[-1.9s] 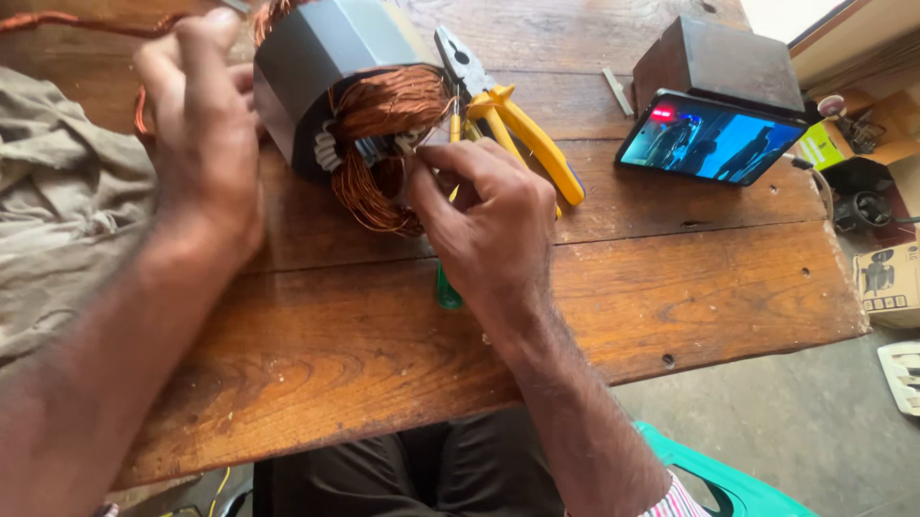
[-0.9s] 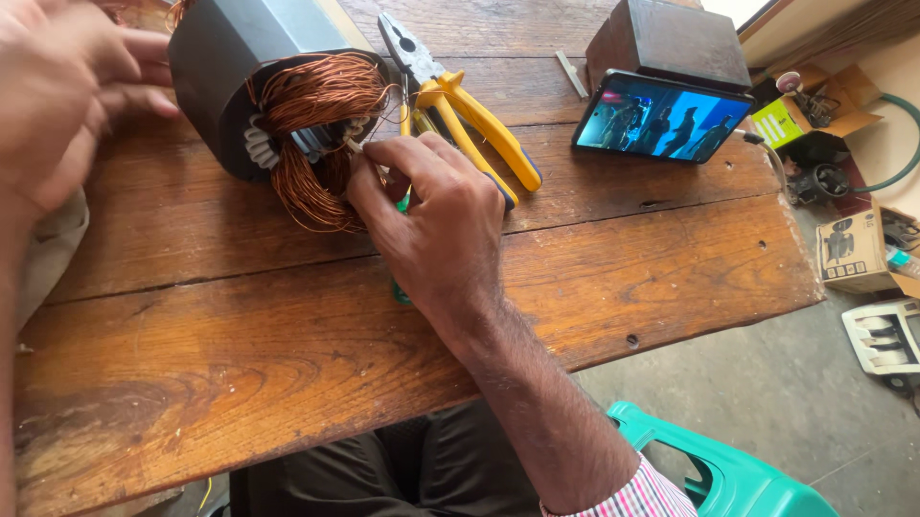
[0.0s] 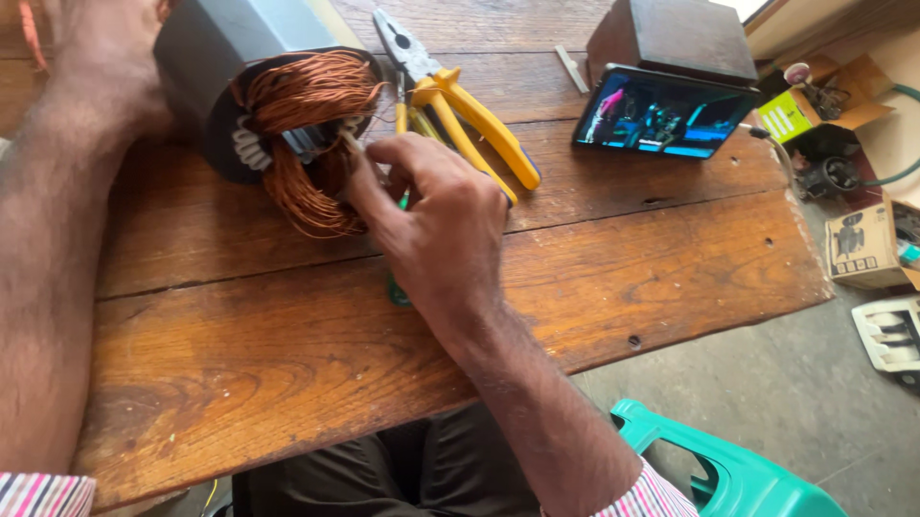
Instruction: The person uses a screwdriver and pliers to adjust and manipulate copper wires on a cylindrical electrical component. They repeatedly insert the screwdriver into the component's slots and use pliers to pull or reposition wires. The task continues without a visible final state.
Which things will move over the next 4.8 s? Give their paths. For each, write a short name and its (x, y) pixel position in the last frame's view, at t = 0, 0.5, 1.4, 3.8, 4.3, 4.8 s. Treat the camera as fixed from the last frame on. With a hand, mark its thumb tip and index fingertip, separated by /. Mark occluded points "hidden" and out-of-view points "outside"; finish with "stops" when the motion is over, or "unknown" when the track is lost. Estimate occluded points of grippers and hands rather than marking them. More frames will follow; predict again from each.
grey motor stator with copper windings: (269, 89) (269, 89) (269, 89) (299, 99) (306, 90) (303, 86)
left hand: (221, 83)/(181, 32) (243, 100)/(194, 18) (249, 105)/(211, 50) (326, 65)/(315, 67) (313, 74)/(301, 59) unknown
right hand: (355, 161)/(367, 153) (356, 162)/(363, 155) (360, 164)/(371, 165) (363, 162)/(375, 150) (372, 162)/(369, 149) (350, 149)/(350, 131)

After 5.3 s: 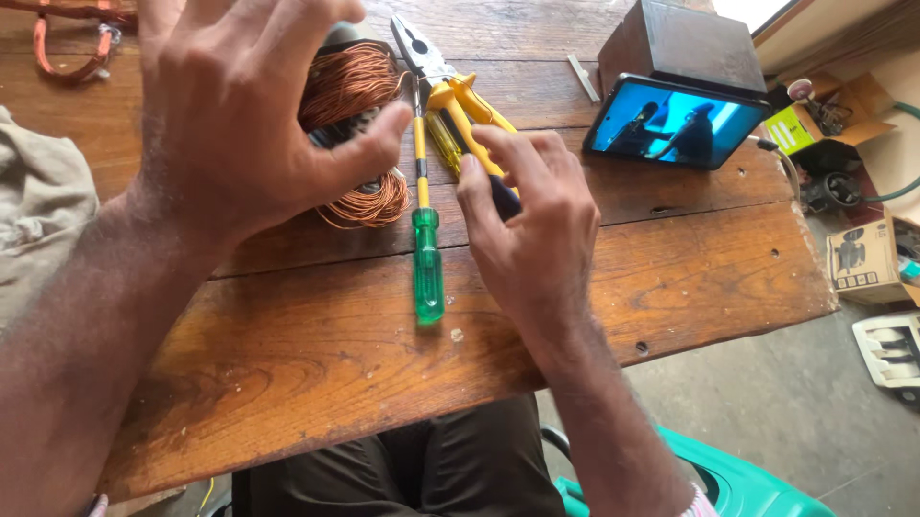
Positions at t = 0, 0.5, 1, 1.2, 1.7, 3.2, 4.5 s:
left hand: (357, 106)/(323, 45) (408, 173)/(327, 36) (382, 175)/(311, 68) (379, 178)/(312, 71) (370, 184)/(307, 62) (379, 182)/(312, 58) (382, 179)/(313, 53)
right hand: (458, 157)/(469, 136) (454, 176)/(485, 156) (453, 185)/(480, 152) stops

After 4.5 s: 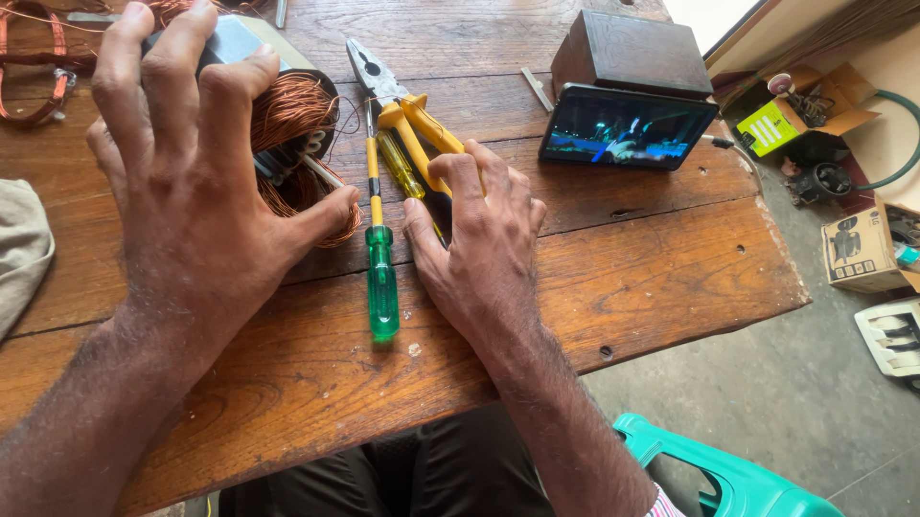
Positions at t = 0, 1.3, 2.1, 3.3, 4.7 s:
left hand: (344, 199)/(258, 83) (346, 202)/(260, 76) (354, 198)/(270, 71) (368, 192)/(289, 71) (363, 192)/(285, 70)

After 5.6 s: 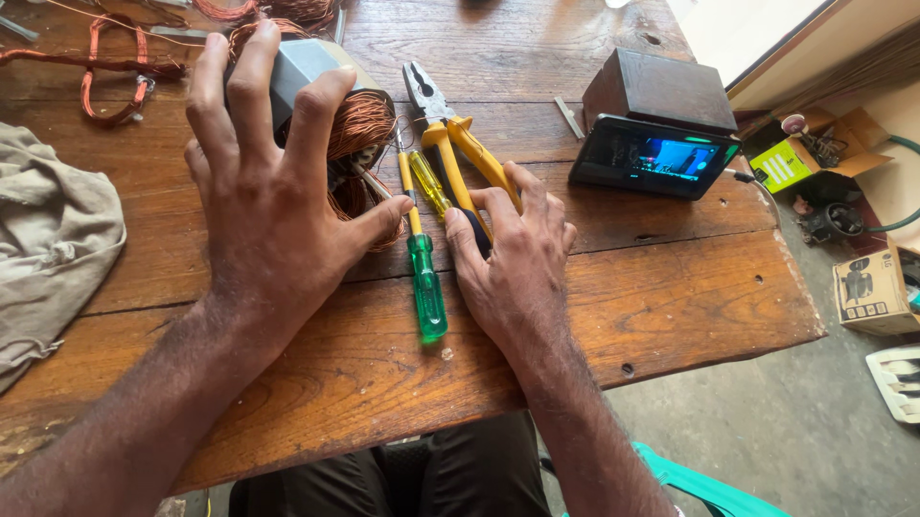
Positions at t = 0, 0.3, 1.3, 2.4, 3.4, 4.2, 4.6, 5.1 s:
small translucent yellow screwdriver: (427, 177) (418, 156) stops
left hand: (403, 211)/(343, 83) (403, 206)/(346, 85) (402, 204)/(342, 93) (198, 40)/(225, 91) (335, 183)/(311, 97) (338, 171)/(314, 118) (343, 170)/(277, 70) (339, 179)/(250, 42)
right hand: (451, 218)/(470, 197) (450, 220)/(471, 195) (450, 219)/(470, 194) (359, 256)/(384, 197) (311, 248)/(360, 204) (315, 247)/(370, 213) (355, 242)/(399, 194) (392, 199)/(402, 196)

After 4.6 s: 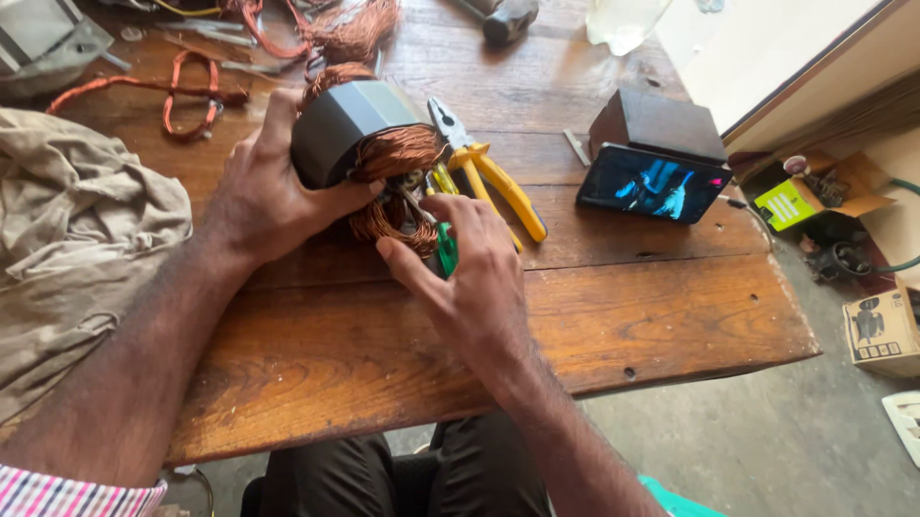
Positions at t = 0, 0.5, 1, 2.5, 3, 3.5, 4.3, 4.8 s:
grey motor stator with copper windings: (367, 148) (360, 153) (366, 151) (347, 157) (357, 156) (350, 153) (337, 152) (340, 151)
thin whitish insulation strip: (417, 205) (407, 200) (403, 227) (384, 213) (393, 209) (390, 204) (385, 198) (386, 197)
left hand: (375, 186)/(326, 100) (371, 194)/(306, 76) (427, 195)/(358, 63) (382, 204)/(350, 67) (391, 200)/(337, 64) (388, 198)/(338, 70) (370, 203)/(336, 79) (373, 203)/(338, 76)
right hand: (384, 248)/(424, 208) (417, 213)/(425, 212) (408, 211)/(425, 215) (376, 216)/(394, 212) (394, 208)/(395, 208) (390, 210)/(400, 213) (385, 198)/(368, 215) (384, 199)/(367, 204)

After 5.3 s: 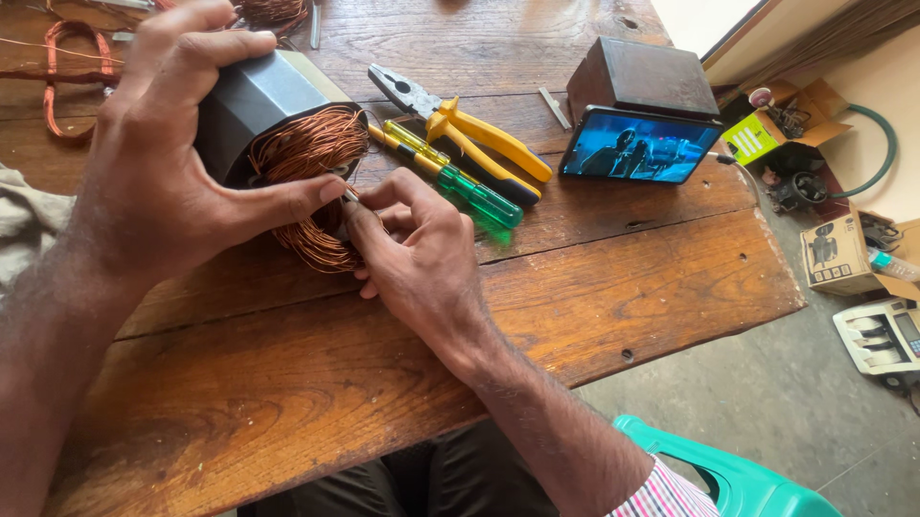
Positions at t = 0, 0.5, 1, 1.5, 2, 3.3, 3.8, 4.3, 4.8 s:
grey motor stator with copper windings: (285, 136) (288, 136) (294, 136) (278, 137) (277, 139) (283, 140) (288, 155) (278, 150) (276, 146)
thin whitish insulation strip: (349, 195) (343, 189) (345, 189) (335, 185) (337, 185) (359, 196) (365, 207) (360, 206) (357, 203)
left hand: (333, 200)/(265, 43) (308, 175)/(263, 55) (307, 175)/(259, 69) (304, 176)/(250, 51) (308, 189)/(253, 49) (223, 50)/(208, 45) (259, 116)/(274, 65) (255, 123)/(266, 108) (250, 114)/(237, 114)
right hand: (348, 209)/(356, 212) (352, 201)/(354, 206) (353, 201)/(358, 203) (345, 198)/(355, 174) (345, 197)/(365, 172) (343, 206)/(358, 171) (345, 219)/(365, 185) (337, 217)/(360, 183) (339, 217)/(358, 183)

